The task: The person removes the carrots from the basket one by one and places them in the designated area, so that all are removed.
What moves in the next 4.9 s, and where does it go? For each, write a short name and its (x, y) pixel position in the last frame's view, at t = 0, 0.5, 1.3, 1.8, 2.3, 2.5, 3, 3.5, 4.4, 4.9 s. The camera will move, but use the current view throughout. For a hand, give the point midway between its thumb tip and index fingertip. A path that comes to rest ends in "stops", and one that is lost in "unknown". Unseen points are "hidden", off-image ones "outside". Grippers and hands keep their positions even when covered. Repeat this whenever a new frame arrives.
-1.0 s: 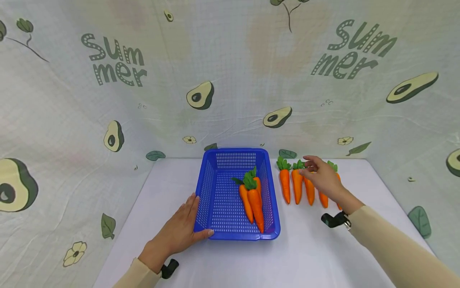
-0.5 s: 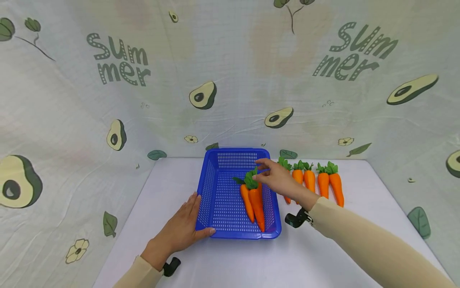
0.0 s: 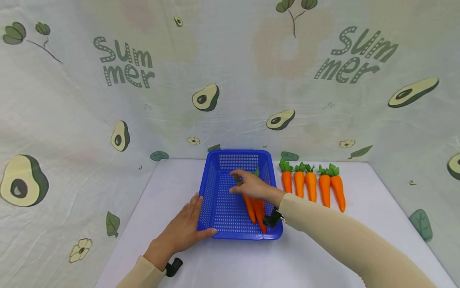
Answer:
large orange toy carrot: (259, 208) (259, 208) (251, 210) (238, 227) (237, 225) (236, 221) (234, 207) (237, 195) (262, 178) (283, 174)
orange toy carrot with bushy leaves: (249, 203) (249, 203) (239, 206) (221, 206) stops
right hand: (230, 184) (238, 184) (242, 198) (234, 222) (232, 228) (230, 223) (229, 203) (235, 188) (263, 170) (286, 166)

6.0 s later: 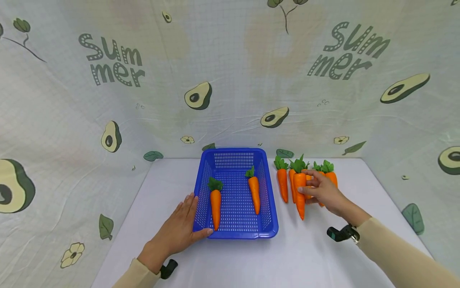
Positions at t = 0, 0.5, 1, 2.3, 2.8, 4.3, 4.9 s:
large orange toy carrot: (300, 190) (299, 201) (296, 210) (294, 218) (290, 201) stops
right hand: (302, 182) (302, 193) (299, 203) (296, 212) (300, 208) (225, 167) (217, 181)

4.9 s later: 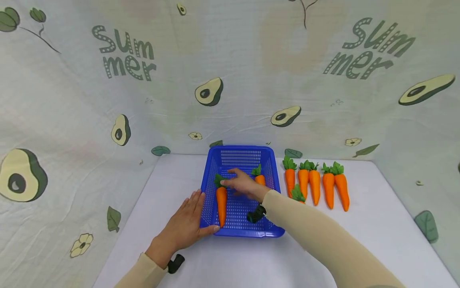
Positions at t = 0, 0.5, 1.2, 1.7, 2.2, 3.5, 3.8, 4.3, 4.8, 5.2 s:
orange toy carrot with bushy leaves: (221, 204) (222, 204) (215, 203) (216, 195) (226, 182) (265, 174) (276, 176) (295, 179) (314, 190) (323, 200)
right hand: (225, 179) (224, 182) (217, 195) (216, 184) (227, 171) (269, 161) (282, 162) (300, 167) (318, 178) (328, 189)

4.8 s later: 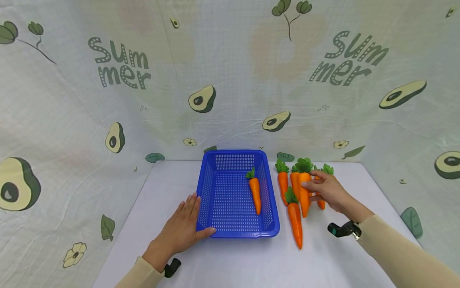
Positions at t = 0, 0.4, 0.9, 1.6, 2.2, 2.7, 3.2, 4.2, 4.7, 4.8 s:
orange toy carrot with bushy leaves: (305, 191) (316, 201) (320, 213) (315, 221) (314, 221) (312, 222) (311, 222) (311, 222) (305, 215) (305, 215)
right hand: (308, 180) (318, 189) (320, 203) (314, 213) (313, 214) (311, 216) (312, 216) (315, 213) (314, 177) (304, 169)

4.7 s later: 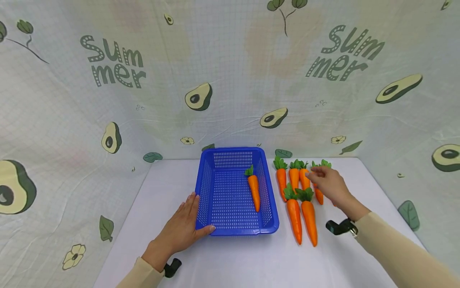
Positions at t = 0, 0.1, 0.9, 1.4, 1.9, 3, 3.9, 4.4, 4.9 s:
orange toy carrot with small leaves: (254, 190) (254, 190) (254, 190) (238, 190) (233, 189) (209, 204) (209, 204) (216, 191) (229, 179)
right hand: (312, 173) (302, 165) (243, 163) (238, 171) (241, 170) (206, 189) (207, 193) (217, 178) (232, 166)

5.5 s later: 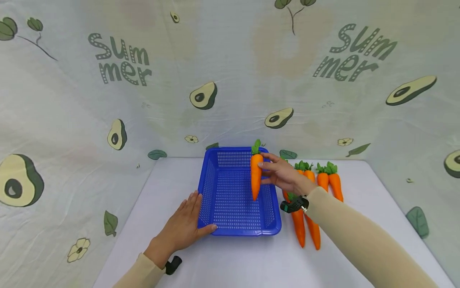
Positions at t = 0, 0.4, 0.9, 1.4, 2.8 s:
orange toy carrot with small leaves: (256, 174) (285, 175) (317, 190) (332, 211) (327, 223)
right hand: (261, 160) (291, 161) (323, 177) (337, 198) (328, 211)

